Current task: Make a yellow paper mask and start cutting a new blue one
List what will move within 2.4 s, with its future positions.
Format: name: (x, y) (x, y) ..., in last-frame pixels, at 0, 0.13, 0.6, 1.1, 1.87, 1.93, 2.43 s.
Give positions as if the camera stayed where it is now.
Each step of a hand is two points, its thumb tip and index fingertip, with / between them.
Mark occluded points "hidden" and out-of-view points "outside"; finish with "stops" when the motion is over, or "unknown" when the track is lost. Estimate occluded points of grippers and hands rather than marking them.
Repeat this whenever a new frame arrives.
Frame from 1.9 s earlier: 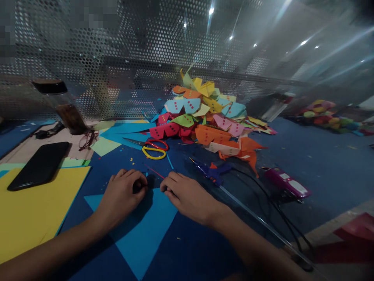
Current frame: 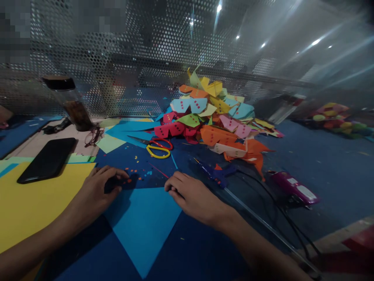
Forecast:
left hand: (119, 183)/(127, 178) (118, 183)/(125, 177) (110, 183)/(118, 176) (107, 185)/(115, 176) (100, 184)/(112, 176) (100, 184)/(112, 176) (95, 186)/(110, 176)

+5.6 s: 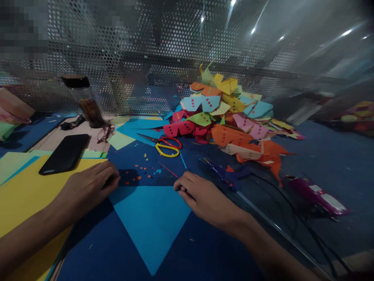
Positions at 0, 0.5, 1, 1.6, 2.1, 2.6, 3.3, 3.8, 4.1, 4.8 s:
blue paper folded into a triangle: (151, 217) (151, 217) (151, 217) (151, 217) (151, 216) (150, 219) (151, 189) (115, 156) (113, 152) (128, 184)
scissors with red and yellow handles: (162, 143) (162, 143) (162, 143) (162, 143) (162, 143) (162, 143) (162, 143) (162, 143) (164, 146) (178, 132)
left hand: (119, 177)/(116, 179) (120, 177)/(121, 177) (121, 177)/(123, 176) (127, 190)/(125, 182) (127, 191)/(121, 187) (130, 194)/(126, 187) (95, 168)/(95, 158) (76, 152)/(71, 144) (74, 150)/(74, 144) (91, 169)/(91, 164)
right hand: (182, 190)/(176, 192) (182, 190)/(177, 192) (182, 190)/(177, 192) (180, 191)/(175, 190) (176, 195)/(177, 188) (177, 196)/(178, 190) (219, 149)/(210, 145) (172, 143)/(170, 140) (165, 145)/(167, 140) (179, 140)/(184, 135)

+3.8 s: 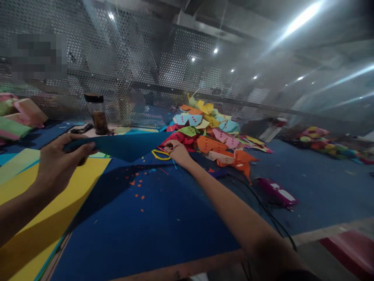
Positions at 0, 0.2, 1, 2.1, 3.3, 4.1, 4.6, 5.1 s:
blue paper folded into a triangle: (129, 145) (127, 143) (138, 160) (125, 189) stops
scissors with red and yellow handles: (160, 153) (159, 152) (171, 138) (171, 165) (150, 173) (153, 173) (159, 177) (179, 162)
left hand: (97, 144)/(92, 139) (96, 142)/(92, 140) (109, 155)/(107, 153) (125, 176)/(123, 175) (154, 179)/(149, 193) (155, 180)/(149, 197) (163, 190)/(158, 202) (142, 180)/(141, 166)
right hand: (166, 148)/(165, 146) (160, 150)/(162, 147) (172, 145)/(176, 142) (175, 174)/(175, 163) (164, 176)/(158, 165) (160, 172)/(158, 182) (160, 171)/(164, 185) (180, 156)/(182, 168)

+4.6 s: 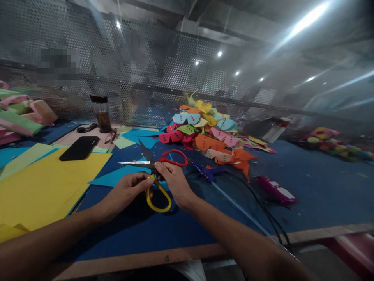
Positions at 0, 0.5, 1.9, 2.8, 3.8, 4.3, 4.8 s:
blue paper folded into a triangle: (124, 173) (124, 173) (142, 176) (142, 175) (144, 178) (144, 182) (147, 183)
scissors with red and yellow handles: (154, 169) (173, 155) (169, 160) (192, 180) (198, 192) (196, 194) (196, 196)
left hand: (157, 179)/(152, 191) (140, 173)/(140, 160) (136, 179)/(138, 165) (135, 174)/(131, 153) (135, 175)/(135, 154) (139, 182)/(143, 160) (142, 193)/(150, 179)
right hand: (155, 162)/(159, 176) (174, 149)/(176, 161) (170, 152)/(171, 164) (187, 173)/(195, 185) (193, 187)/(203, 196) (190, 189)/(200, 198) (191, 192)/(202, 200)

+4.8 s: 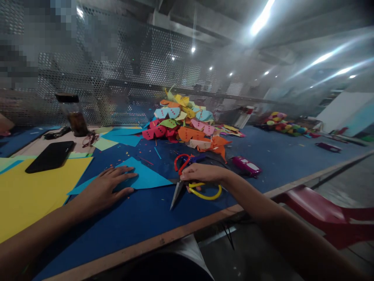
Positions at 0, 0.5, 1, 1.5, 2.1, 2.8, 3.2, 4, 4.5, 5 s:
scissors with red and yellow handles: (183, 181) (182, 181) (182, 181) (182, 182) (182, 184) (179, 183) (178, 185) (174, 186) (171, 186) (169, 187)
left hand: (132, 189)/(138, 175) (139, 186)/(148, 173) (139, 186)/(148, 173) (140, 186)/(148, 174) (139, 187)/(148, 174) (135, 185)/(144, 172) (135, 185)/(144, 172) (135, 185)/(144, 170) stops
right hand: (178, 179)/(189, 183) (178, 180)/(188, 184) (177, 180)/(191, 182) (178, 181)/(191, 184) (178, 182)/(190, 185) (175, 182)/(188, 186) (174, 184)/(186, 188) (171, 184)/(183, 188) (168, 184)/(180, 187) (166, 185)/(178, 189)

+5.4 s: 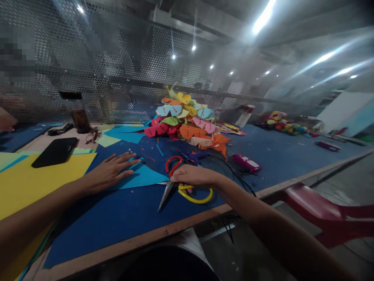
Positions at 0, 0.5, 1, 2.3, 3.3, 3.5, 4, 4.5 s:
blue paper folded into a triangle: (133, 176) (133, 177) (133, 177) (130, 176) (126, 176) stops
scissors with red and yellow handles: (173, 182) (169, 183) (166, 184) (157, 185) (154, 184) stops
left hand: (134, 173)/(142, 161) (132, 173)/(139, 162) (132, 173)/(139, 162) (131, 171)/(137, 161) (129, 169)/(133, 158) stops
right hand: (170, 181)/(182, 184) (166, 181)/(177, 184) (162, 182)/(174, 186) (154, 181)/(165, 187) (151, 182)/(162, 188) stops

